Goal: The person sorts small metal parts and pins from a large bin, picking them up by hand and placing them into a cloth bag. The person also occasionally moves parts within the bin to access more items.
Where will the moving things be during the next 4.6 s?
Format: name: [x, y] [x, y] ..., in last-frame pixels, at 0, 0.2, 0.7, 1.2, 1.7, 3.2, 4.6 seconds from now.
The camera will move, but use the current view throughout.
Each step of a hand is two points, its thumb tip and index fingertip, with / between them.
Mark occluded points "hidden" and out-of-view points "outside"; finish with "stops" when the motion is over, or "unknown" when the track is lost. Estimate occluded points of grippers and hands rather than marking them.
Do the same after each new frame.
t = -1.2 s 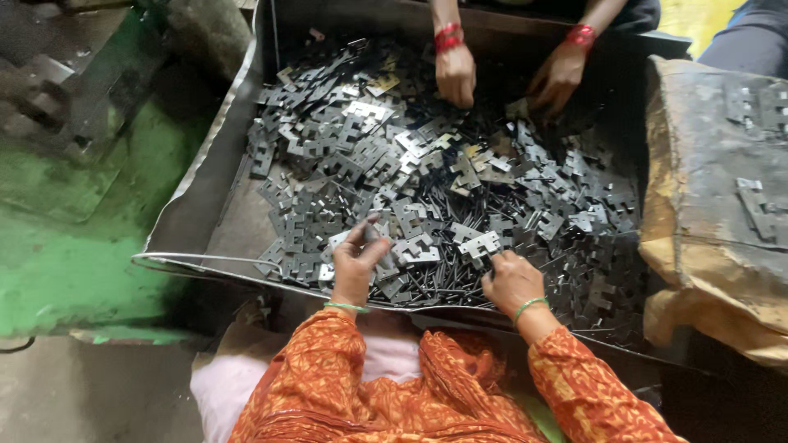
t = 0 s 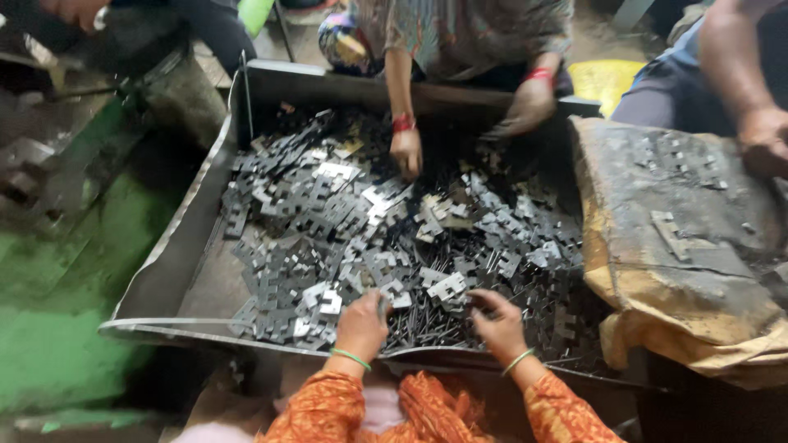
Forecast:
notched metal hinge plate: [382, 304] [342, 298] [394, 315] [600, 239] [661, 235] [690, 245] hidden
notched metal hinge plate: [480, 304] [492, 285] [400, 316] [600, 239] [661, 235] [692, 246] hidden
notched metal hinge plate: hidden hidden hidden hidden hidden [450, 295] [422, 302]
left hand: [386, 307]/[382, 299] [354, 289]/[356, 289] [379, 298]/[395, 299] [380, 329]/[361, 314] [379, 315]/[369, 305] [410, 333]/[388, 328] [428, 305]/[427, 291]
right hand: [474, 307]/[472, 290] [487, 285]/[484, 278] [419, 329]/[410, 300] [608, 253]/[607, 230] [644, 231]/[641, 215] [467, 296]/[466, 285] [443, 318]/[434, 289]

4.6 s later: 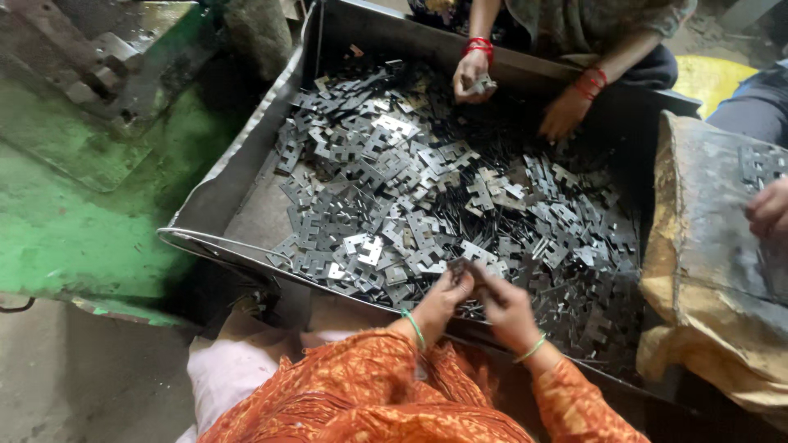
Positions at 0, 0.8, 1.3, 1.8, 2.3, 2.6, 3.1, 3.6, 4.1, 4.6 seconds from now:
notched metal hinge plate: [463, 272] [714, 260] [742, 267] stops
notched metal hinge plate: hidden hidden [395, 238] [394, 244] [392, 250] [355, 247] [405, 272] [437, 279] [434, 281] [445, 275]
dark metal hinge plate: hidden hidden [519, 268] [510, 283] [521, 286] [501, 278] [507, 260] [446, 280] [440, 284] [449, 277]
left hand: [469, 276]/[468, 263] [426, 279]/[428, 269] [423, 240]/[416, 238] [439, 299]/[433, 290] [410, 244]/[409, 243] [357, 228]/[368, 233] [410, 254]/[415, 248] [421, 261]/[445, 262] [442, 274]/[447, 265] [452, 271]/[470, 272]
right hand: [480, 291]/[477, 262] [676, 265]/[687, 238] [512, 278]/[520, 260] [510, 287]/[519, 278] [527, 281]/[530, 278] [500, 297]/[512, 277] [501, 257]/[514, 240] [453, 287]/[448, 264] [487, 284]/[479, 278] [460, 290]/[458, 261]

